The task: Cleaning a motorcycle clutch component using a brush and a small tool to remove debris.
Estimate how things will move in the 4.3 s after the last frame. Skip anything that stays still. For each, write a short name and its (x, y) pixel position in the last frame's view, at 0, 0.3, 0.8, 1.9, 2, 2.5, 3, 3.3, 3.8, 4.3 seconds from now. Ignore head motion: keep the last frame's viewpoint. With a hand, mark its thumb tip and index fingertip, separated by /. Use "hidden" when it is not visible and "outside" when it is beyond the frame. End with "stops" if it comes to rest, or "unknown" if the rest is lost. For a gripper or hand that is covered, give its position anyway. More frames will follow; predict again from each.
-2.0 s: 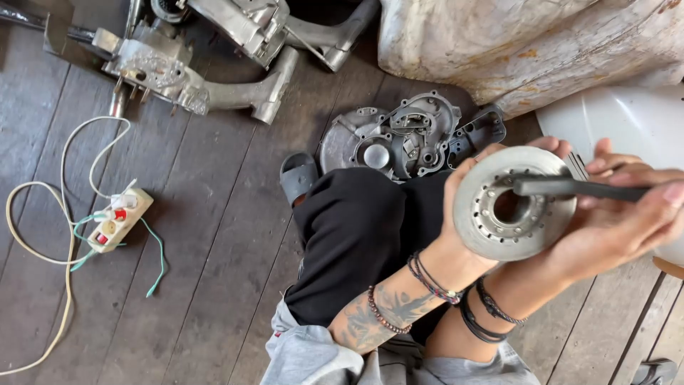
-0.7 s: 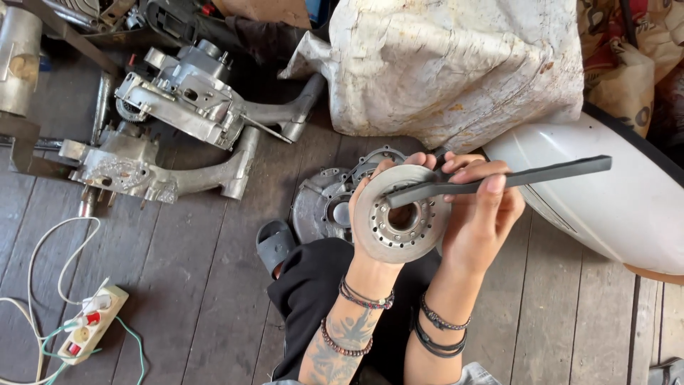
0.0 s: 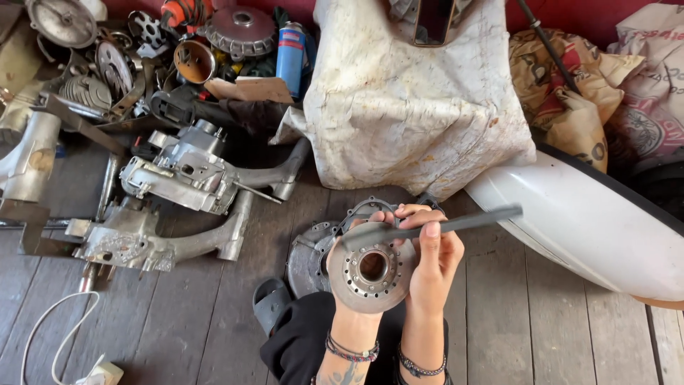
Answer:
long black-handled brush: (434, 228) (438, 233) (439, 247) (417, 242) (414, 241) (412, 243) (416, 244) (433, 240) (451, 241) (496, 239)
left hand: (354, 220)/(387, 207) (355, 224)/(384, 215) (351, 234)/(373, 229) (344, 231)/(368, 220) (344, 232)/(366, 220) (340, 233)/(359, 223) (306, 236)/(321, 228) stops
right hand: (434, 225)/(399, 234) (436, 231)/(399, 243) (431, 244)/(395, 248) (397, 246)/(375, 255) (396, 246)/(373, 255) (390, 253)/(375, 267) (389, 250)/(378, 267) (412, 244)/(429, 265) (429, 247)/(419, 274) (479, 238)/(485, 254)

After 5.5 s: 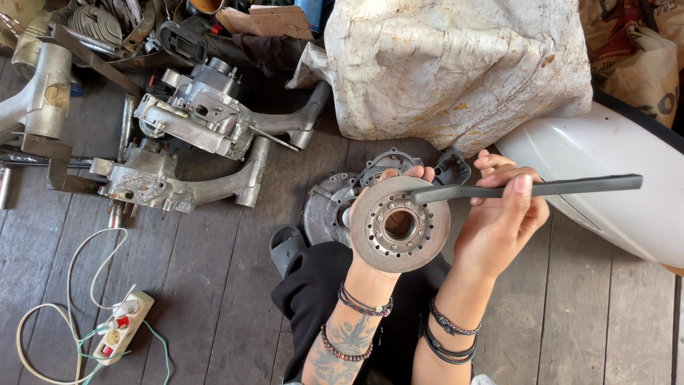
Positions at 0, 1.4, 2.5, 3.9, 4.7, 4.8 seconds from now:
long black-handled brush: (527, 189) (478, 189) (455, 197) stops
right hand: (526, 181)/(491, 193) (470, 184)/(435, 188) (438, 198)/(407, 203) (441, 203)/(409, 205) (437, 202)/(407, 207) (434, 202)/(406, 215)

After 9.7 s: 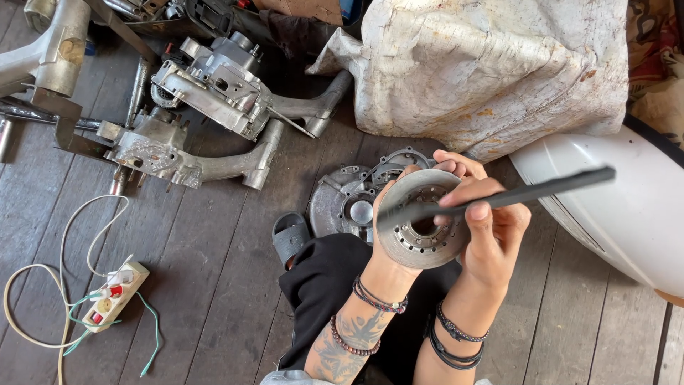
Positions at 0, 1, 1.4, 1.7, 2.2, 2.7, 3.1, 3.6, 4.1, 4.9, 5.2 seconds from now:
long black-handled brush: (497, 200) (485, 206) (489, 203) (492, 203) (500, 207) (536, 208) (550, 200) (579, 203) (551, 190) (534, 193) (534, 192)
left hand: (401, 177)/(424, 183) (401, 175)/(424, 181) (398, 175)/(421, 179) (398, 174)/(420, 178) (388, 180)/(411, 183) (389, 179)/(412, 180) (381, 178)/(404, 178) (407, 172)/(406, 177) (401, 172)/(405, 176) (409, 179)/(413, 182) (403, 180)/(413, 182)
right hand: (480, 206)/(442, 206) (469, 215)/(431, 219) (476, 213)/(434, 215) (477, 211)/(435, 214) (481, 221)/(443, 227) (520, 218)/(479, 231) (540, 201)/(498, 215) (593, 208)/(547, 203) (552, 192)/(515, 191) (528, 193)/(495, 189) (532, 191)/(499, 186)

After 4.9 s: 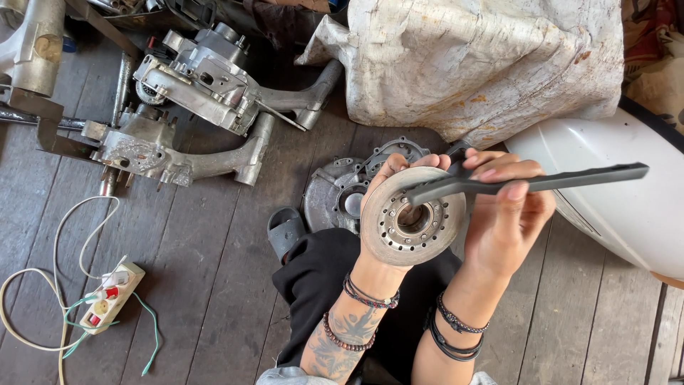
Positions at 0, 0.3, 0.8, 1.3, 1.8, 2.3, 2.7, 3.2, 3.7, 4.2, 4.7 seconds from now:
long black-handled brush: (527, 185) (528, 183) (496, 190) (515, 187) (512, 184) (512, 184) (503, 183) (496, 183) (484, 187) (475, 204) (527, 198)
left hand: (401, 172)/(404, 176) (395, 174)/(405, 176) (408, 175)/(408, 170) (398, 175)/(399, 182) (397, 173)/(400, 182) (402, 172)/(403, 183) (406, 173)/(404, 182) (405, 171)/(405, 180) (407, 173)/(405, 179) (396, 157)/(402, 170) (392, 161)/(393, 171)
right hand: (520, 186)/(487, 181) (526, 183)/(492, 178) (487, 196)/(453, 187) (510, 187)/(485, 178) (507, 184)/(469, 179) (510, 184)/(473, 179) (498, 184)/(464, 177) (487, 188)/(453, 180) (468, 194)/(439, 188) (444, 222)/(427, 218) (504, 212)/(476, 219)

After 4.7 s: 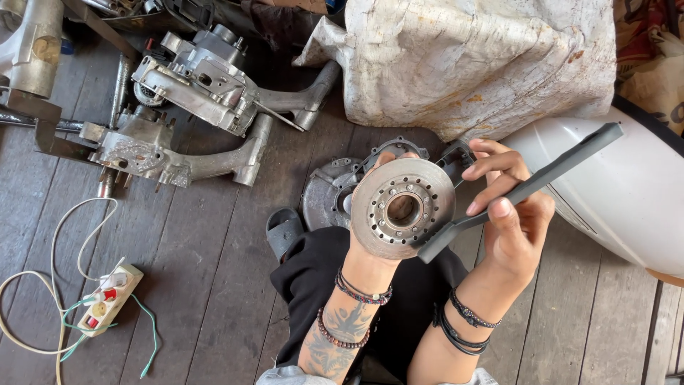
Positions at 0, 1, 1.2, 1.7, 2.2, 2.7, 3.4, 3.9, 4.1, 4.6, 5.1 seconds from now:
round perforated metal clutch plate: (403, 209) (420, 223) (410, 219) (413, 218) stops
long black-handled brush: (520, 192) (575, 185) (598, 193) (532, 191) (529, 192) (514, 193) (524, 189) (511, 189) (499, 194) (496, 192) (502, 191)
left hand: (389, 158)/(390, 168) (409, 175)/(409, 190) (394, 173)/(390, 186) (390, 171)/(398, 183) (392, 175)/(400, 185) (397, 173)/(396, 187) (405, 177)/(397, 186) (398, 171)/(399, 185) stops
right hand: (498, 206)/(471, 214) (569, 179)/(546, 173) (621, 199)/(577, 184) (549, 187)/(515, 195) (535, 186)/(509, 192) (521, 189)/(482, 192) (537, 184)/(499, 188) (519, 189)/(483, 190) (500, 194)/(462, 195) (498, 191)/(460, 192) (504, 190)/(467, 191)

